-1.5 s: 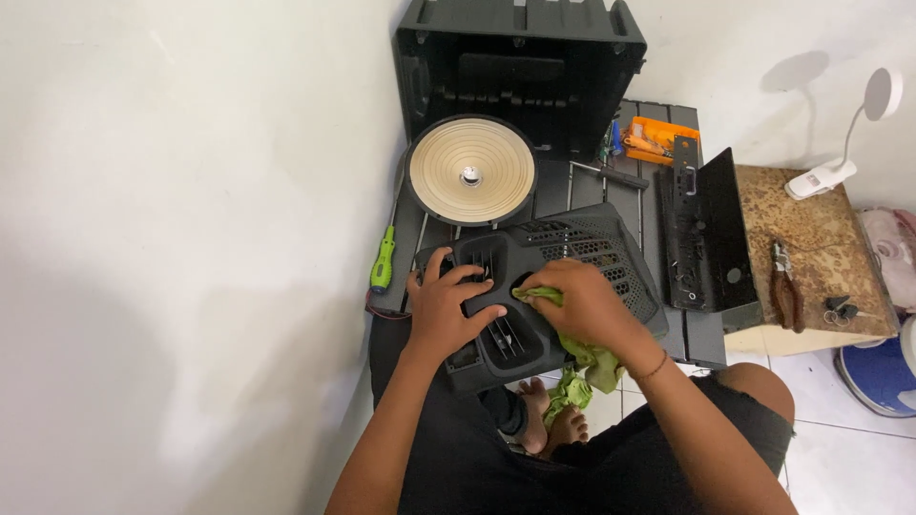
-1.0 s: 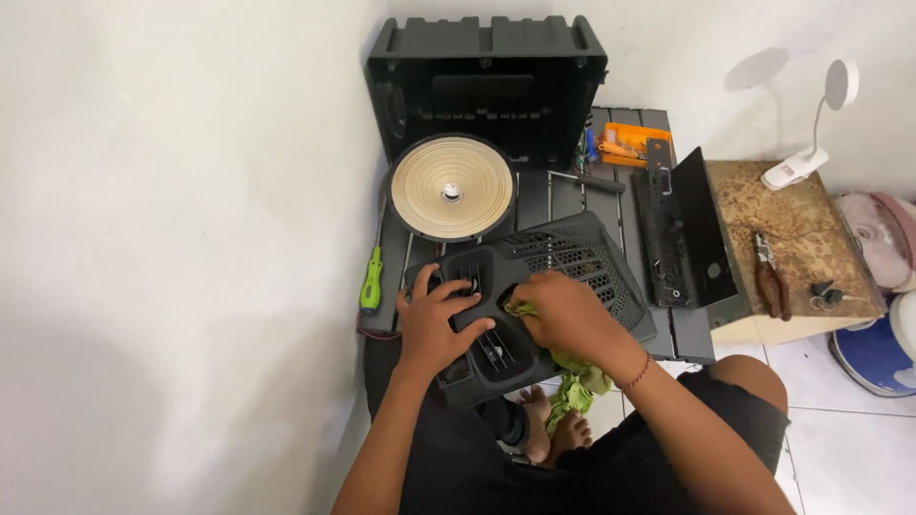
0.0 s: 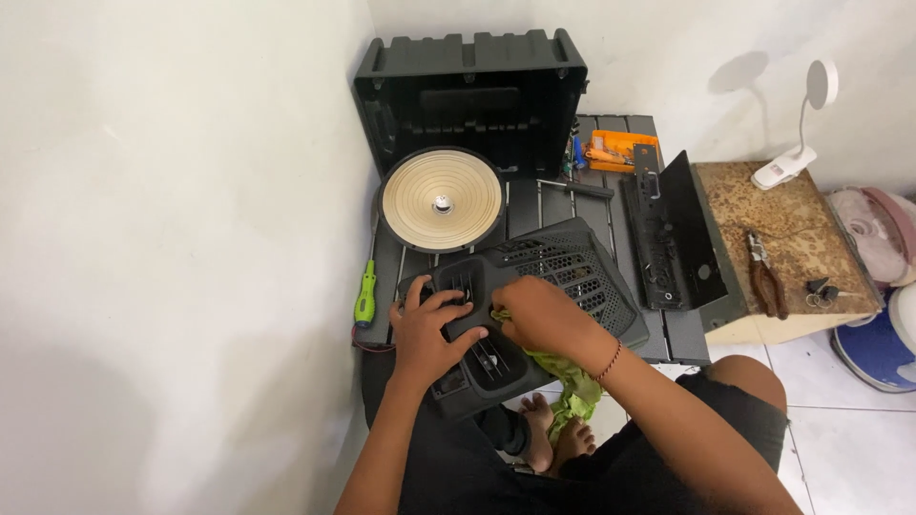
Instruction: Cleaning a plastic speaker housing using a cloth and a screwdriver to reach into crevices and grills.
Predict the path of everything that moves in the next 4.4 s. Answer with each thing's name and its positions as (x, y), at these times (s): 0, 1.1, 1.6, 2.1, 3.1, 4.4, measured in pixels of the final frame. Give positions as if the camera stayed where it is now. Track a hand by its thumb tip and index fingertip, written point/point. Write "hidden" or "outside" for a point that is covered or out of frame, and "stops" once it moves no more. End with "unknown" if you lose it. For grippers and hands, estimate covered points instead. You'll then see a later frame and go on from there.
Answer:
green cleaning cloth: (565, 372) (560, 373) (575, 364) (584, 361) (586, 312) (477, 346)
left hand: (485, 329)/(472, 310) (484, 332)/(472, 314) (483, 329)/(470, 310) (510, 347)/(485, 297) (508, 355)/(483, 299) (487, 318)/(454, 281)
right hand: (506, 319)/(502, 308) (499, 314)/(513, 324) (530, 319)/(518, 306) (517, 297)/(508, 292) (526, 281)/(510, 279) (549, 285)/(554, 254)

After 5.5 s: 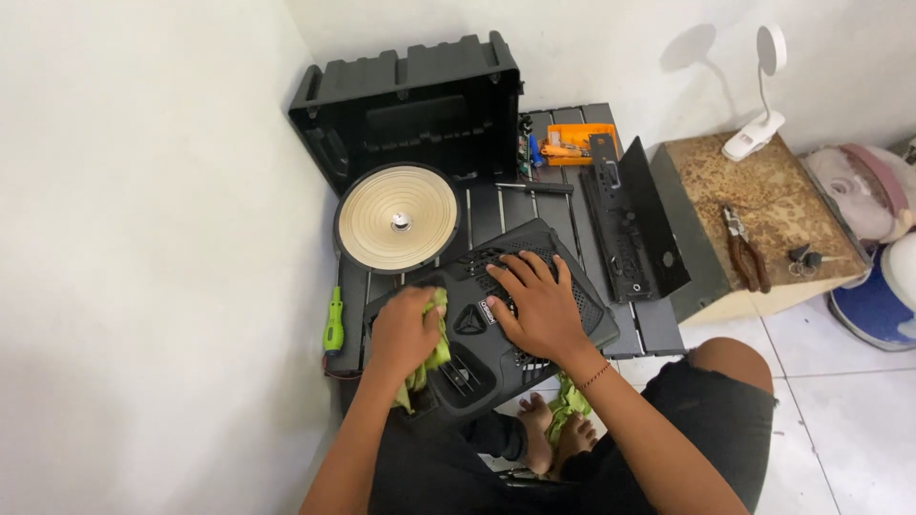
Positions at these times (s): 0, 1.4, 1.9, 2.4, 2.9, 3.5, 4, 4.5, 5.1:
green cleaning cloth: (429, 348) (526, 444) (600, 434) (578, 390) (558, 423) (600, 427) (545, 341) (504, 349) (507, 320)
left hand: (437, 308)/(431, 291) (513, 423)/(510, 389) (539, 489)/(518, 457) (528, 438)/(538, 433) (560, 444)/(549, 400) (582, 471)/(569, 451) (462, 361)/(439, 324) (464, 353)/(443, 317) (405, 386)/(406, 377)
right hand: (489, 295)/(487, 267) (515, 296)/(509, 268) (666, 396)/(654, 396) (650, 349)/(642, 370) (581, 459)/(581, 386) (602, 436)/(623, 394) (527, 332)/(525, 298) (505, 325)/(469, 296) (432, 339)/(423, 304)

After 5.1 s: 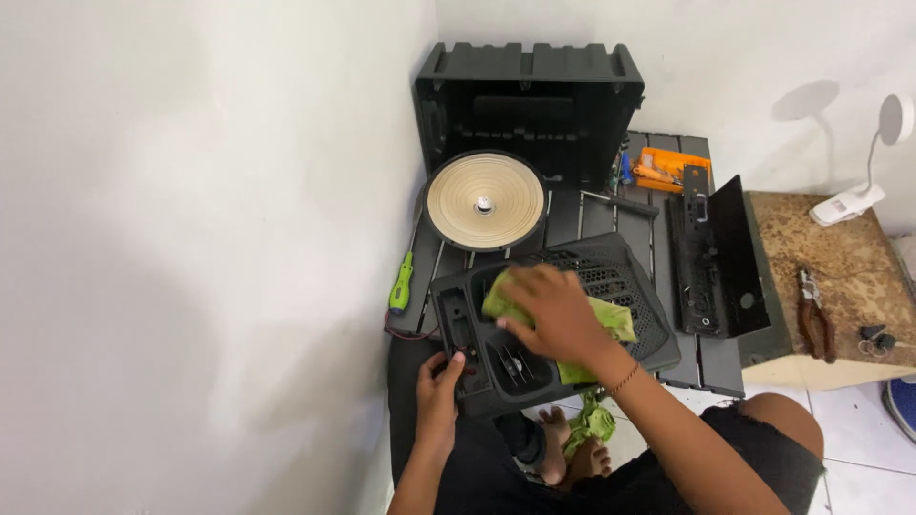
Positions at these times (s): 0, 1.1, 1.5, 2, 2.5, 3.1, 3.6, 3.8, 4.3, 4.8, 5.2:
green cleaning cloth: (580, 322) (654, 447) (630, 433) (623, 433) (621, 431) (578, 342) (485, 308) (570, 315) (575, 320) (524, 309) (555, 310)
left hand: (455, 360)/(451, 354) (446, 376)/(466, 348) (477, 411)/(422, 355) (502, 428)/(443, 360) (506, 345)/(457, 279) (499, 342)/(466, 262) (511, 342)/(462, 251) (513, 350)/(455, 249) (502, 339)/(468, 265) (505, 336)/(482, 288) (505, 337)/(482, 291)
right hand: (501, 321)/(500, 286) (697, 419)/(667, 391) (660, 426)/(645, 389) (653, 424)/(640, 388) (645, 427)/(635, 388) (497, 323)/(476, 316) (498, 315)/(475, 303) (498, 302)/(478, 302) (492, 325)/(475, 321) (525, 318)/(510, 306) (534, 292)/(525, 277)

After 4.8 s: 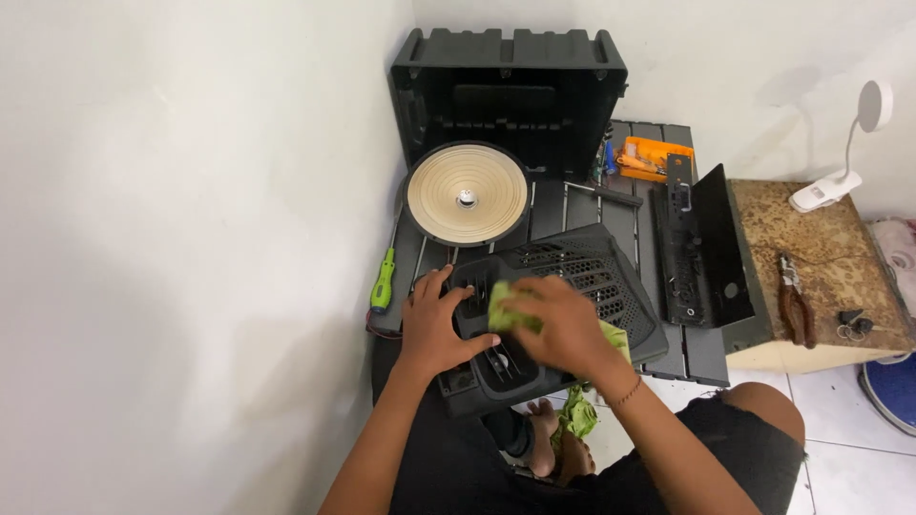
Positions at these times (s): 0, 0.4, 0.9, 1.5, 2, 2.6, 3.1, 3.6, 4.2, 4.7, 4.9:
green cleaning cloth: (515, 312) (547, 312) (520, 319) (570, 335) (568, 348) (565, 321) (561, 326) (559, 341) (549, 379) (547, 383) (554, 387)
right hand: (517, 321)/(501, 310) (525, 294)/(515, 279) (522, 318)/(503, 306) (540, 289)/(527, 269) (584, 345)/(549, 327) (513, 299)/(505, 273) (509, 297)/(506, 268) (523, 319)/(510, 277) (499, 343)/(497, 311) (506, 325)/(509, 307) (512, 333)/(513, 305)

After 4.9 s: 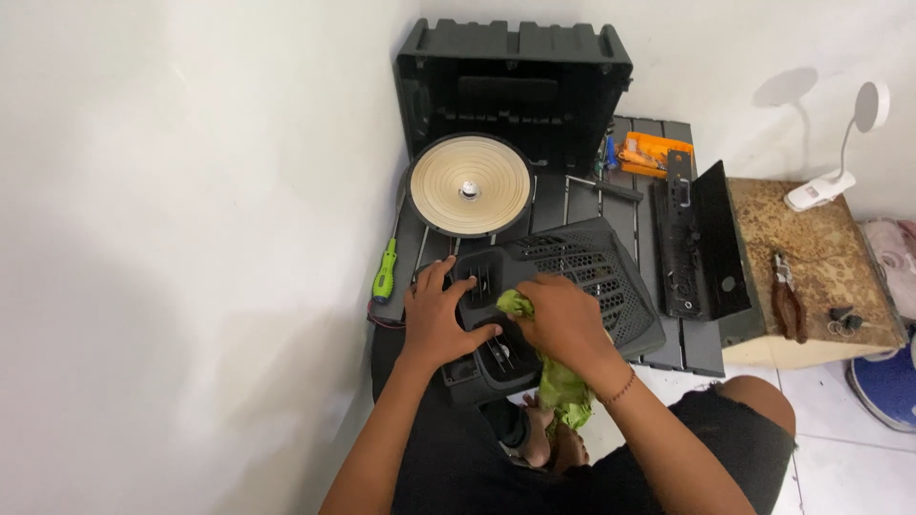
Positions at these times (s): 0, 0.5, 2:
green cleaning cloth: (558, 375) (588, 338) (576, 344)
right hand: (517, 321)/(517, 295) (541, 290)/(528, 273) (540, 309)/(517, 294)

